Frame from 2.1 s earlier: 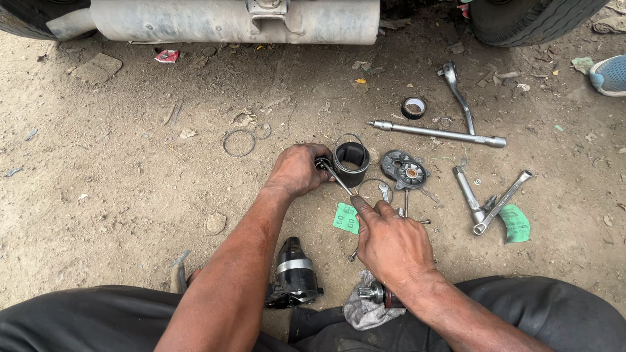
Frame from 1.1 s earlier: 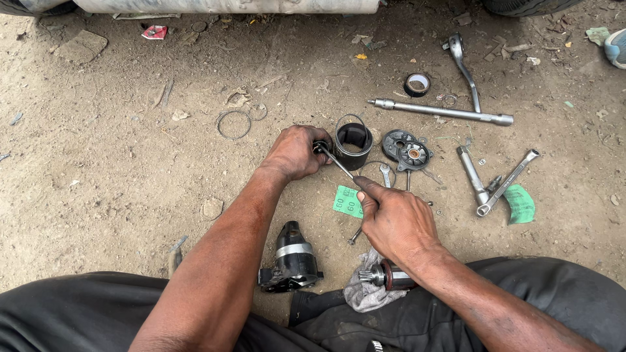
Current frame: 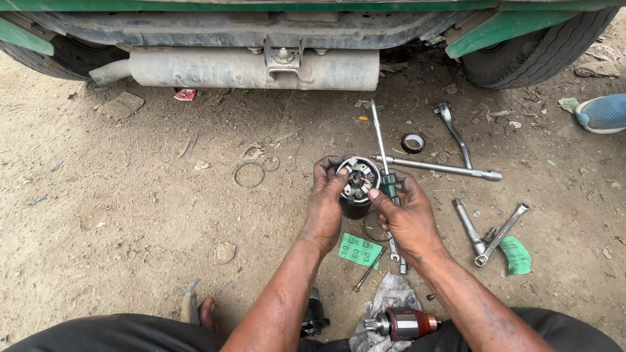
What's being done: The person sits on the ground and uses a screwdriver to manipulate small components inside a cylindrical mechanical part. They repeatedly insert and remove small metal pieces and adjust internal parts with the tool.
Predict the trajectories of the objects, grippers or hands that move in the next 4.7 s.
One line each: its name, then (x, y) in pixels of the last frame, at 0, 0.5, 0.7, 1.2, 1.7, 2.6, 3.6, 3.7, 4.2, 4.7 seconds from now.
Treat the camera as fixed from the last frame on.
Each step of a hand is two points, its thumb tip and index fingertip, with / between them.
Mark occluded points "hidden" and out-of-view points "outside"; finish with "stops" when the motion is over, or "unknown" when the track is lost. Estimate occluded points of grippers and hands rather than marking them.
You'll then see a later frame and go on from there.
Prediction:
green-handled screwdriver: (385, 166) (372, 175) (359, 216) (343, 219) (342, 223) (349, 229) (353, 232) (354, 230) (361, 240) (410, 212)
round black brush-holder end cap: (358, 180) (327, 194) (302, 192) (309, 201) (311, 198) (323, 203) (326, 204) (327, 203) (326, 209) (305, 174)
left hand: (343, 167)/(346, 160) (333, 193)/(328, 176) (304, 190)/(302, 173) (307, 196)/(308, 182) (311, 201)/(316, 187) (325, 217)/(328, 197) (321, 206)/(334, 196) (319, 206)/(333, 198) (320, 210)/(333, 200) (305, 159)/(308, 158)
right hand: (370, 196)/(383, 174) (394, 204)/(389, 179) (386, 236)/(383, 211) (366, 238)/(360, 213) (364, 242)/(361, 222) (368, 248)/(363, 231) (365, 247)/(361, 232) (365, 246)/(362, 232) (370, 237)/(362, 234) (401, 316)/(400, 288)

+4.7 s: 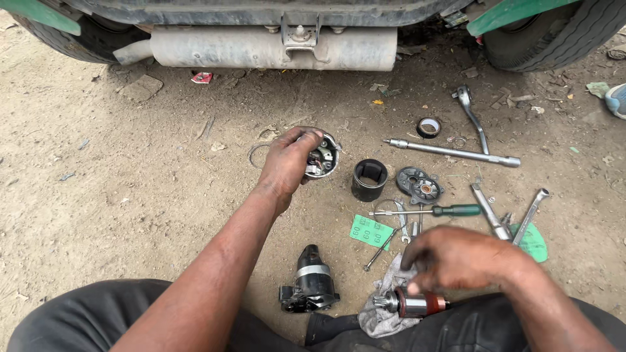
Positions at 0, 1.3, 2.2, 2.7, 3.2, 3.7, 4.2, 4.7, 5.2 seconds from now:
green-handled screwdriver: (428, 211) (428, 211) (428, 211) (428, 211) (428, 211) (428, 211) (424, 212) (442, 202) (359, 174)
round black brush-holder end cap: (318, 155) (336, 223) (340, 214) (337, 210) (336, 193) (331, 188) (330, 219) (328, 224) (324, 227)
left hand: (319, 140)/(322, 140) (340, 262)/(352, 205) (336, 251)/(351, 192) (334, 246)/(352, 187) (344, 230)/(343, 164) (336, 224)/(337, 160) (315, 248)/(336, 202) (322, 250)/(337, 192) (349, 190)/(359, 167)
right hand: (409, 296)/(409, 270) (351, 251)/(349, 237) (363, 228)/(368, 222) (351, 232)/(362, 214) (370, 215)/(374, 203) (354, 223)/(359, 205) (438, 225)/(425, 213) (460, 203)/(457, 205) (367, 188)/(370, 169)

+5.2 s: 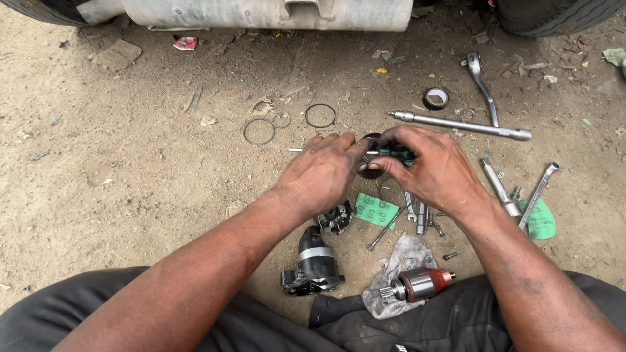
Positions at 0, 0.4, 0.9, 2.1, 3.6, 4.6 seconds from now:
green-handled screwdriver: (370, 153) (355, 163) (351, 161) (368, 125) (477, 126) (476, 145)
round black brush-holder end cap: (335, 216) (335, 216) (335, 216) (335, 216) (333, 210) (348, 166)
left hand: (356, 170)/(366, 142) (360, 170)/(351, 159) (358, 167)/(335, 162) (323, 103)/(325, 96) (341, 227)/(324, 179) (346, 147)/(351, 155)
right hand: (376, 167)/(379, 145) (377, 169)/(377, 164) (392, 179)/(390, 158) (390, 152)/(395, 131) (426, 144)/(425, 141) (414, 159)/(422, 147)

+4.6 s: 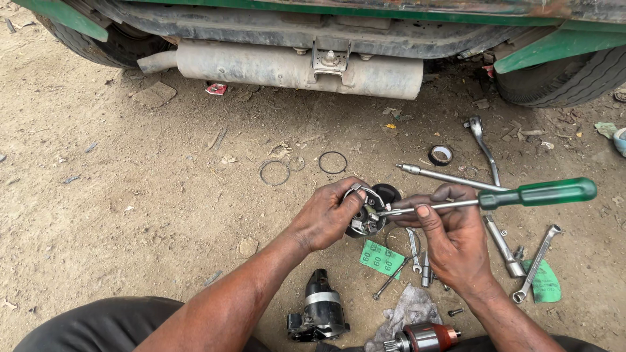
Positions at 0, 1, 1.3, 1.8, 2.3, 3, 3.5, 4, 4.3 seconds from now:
green-handled screwdriver: (481, 201) (463, 229) (432, 243) (423, 249) (460, 227) (442, 234) (519, 188) (504, 216) (501, 215)
round black brush-holder end cap: (363, 210) (358, 271) (384, 317) (391, 326) (390, 323) (388, 326) (378, 233) (394, 233) (396, 231)
left hand: (362, 193)/(365, 200) (389, 256)/(385, 252) (411, 313)/(405, 283) (411, 332)/(415, 317) (408, 326)/(406, 309) (413, 325)/(416, 314) (380, 213)/(391, 215) (387, 210)/(402, 209) (390, 211)/(403, 210)
right hand: (423, 208)/(432, 198) (441, 266)/(445, 265) (422, 273)/(435, 276) (417, 282)/(418, 280) (439, 260)/(443, 262) (432, 265)/(430, 264) (475, 200)/(468, 196) (440, 226)/(447, 218) (436, 227)/(440, 215)

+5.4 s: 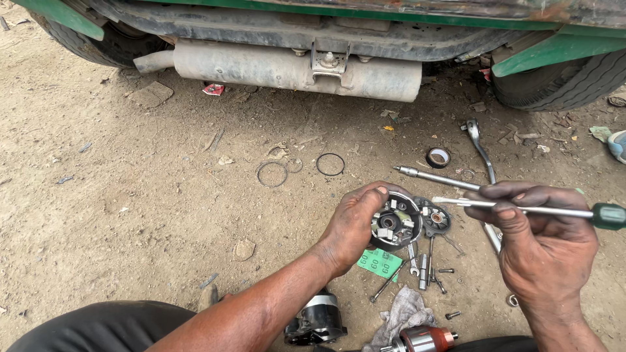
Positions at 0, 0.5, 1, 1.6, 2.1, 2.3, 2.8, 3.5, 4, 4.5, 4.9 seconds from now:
green-handled screwdriver: (562, 212) (524, 225) (502, 217) (549, 213) (521, 219) (520, 222) (505, 263) (516, 249) (528, 226) (493, 279) (459, 306)
round black brush-holder end cap: (394, 221) (399, 227) (391, 217) (396, 228) (401, 227) (404, 227) (401, 225) (407, 229) (404, 228) (398, 225) (403, 225)
left hand: (377, 196)/(403, 201) (392, 200)/(405, 208) (373, 194)/(398, 199) (387, 198)/(409, 212) (390, 198)/(406, 211) (395, 200)/(409, 209) (385, 194)/(415, 203) (396, 197)/(414, 209) (396, 201)/(414, 210) (383, 195)/(406, 208) (394, 196)/(404, 215)
right hand: (498, 209)/(510, 201) (448, 228)/(461, 218) (425, 212)/(434, 205) (478, 212)/(489, 208) (445, 225)/(454, 217) (441, 227)/(452, 221) (432, 226)/(443, 225) (446, 218)/(451, 214) (452, 227)/(460, 223) (430, 233)/(435, 232) (427, 259)/(422, 249)

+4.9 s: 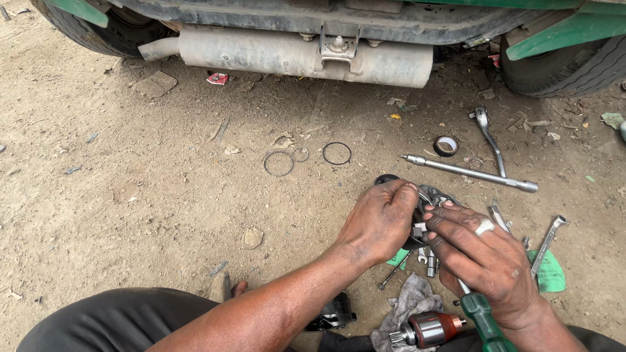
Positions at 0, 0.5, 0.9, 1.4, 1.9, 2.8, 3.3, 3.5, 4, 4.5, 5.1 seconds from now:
green-handled screwdriver: (471, 301) (562, 249) (567, 213) (534, 217) (496, 280) (553, 234) (557, 239) (545, 281) (507, 303) (540, 291) (567, 223)
round black brush-holder end cap: (416, 219) (407, 212) (418, 210) (417, 217) (415, 212) (423, 218) (430, 230) (429, 214) (432, 213) (418, 206) (414, 211)
left hand: (407, 189)/(416, 209) (394, 188)/(416, 188) (425, 252)/(417, 182) (418, 257)/(413, 191) (431, 250)/(417, 199) (426, 259)/(425, 190) (436, 272)/(430, 201) (442, 258)/(427, 194) (445, 258)/(430, 193) (436, 247)/(415, 177) (426, 243)/(408, 176)
right hand: (439, 254)/(435, 244) (478, 223)/(489, 220) (485, 209)/(494, 202) (454, 218)/(463, 214) (451, 232)/(448, 230) (466, 222)/(476, 225) (469, 219)/(474, 221) (466, 226)/(469, 229) (458, 248)/(455, 241) (464, 239)/(470, 239) (475, 216)/(485, 211)

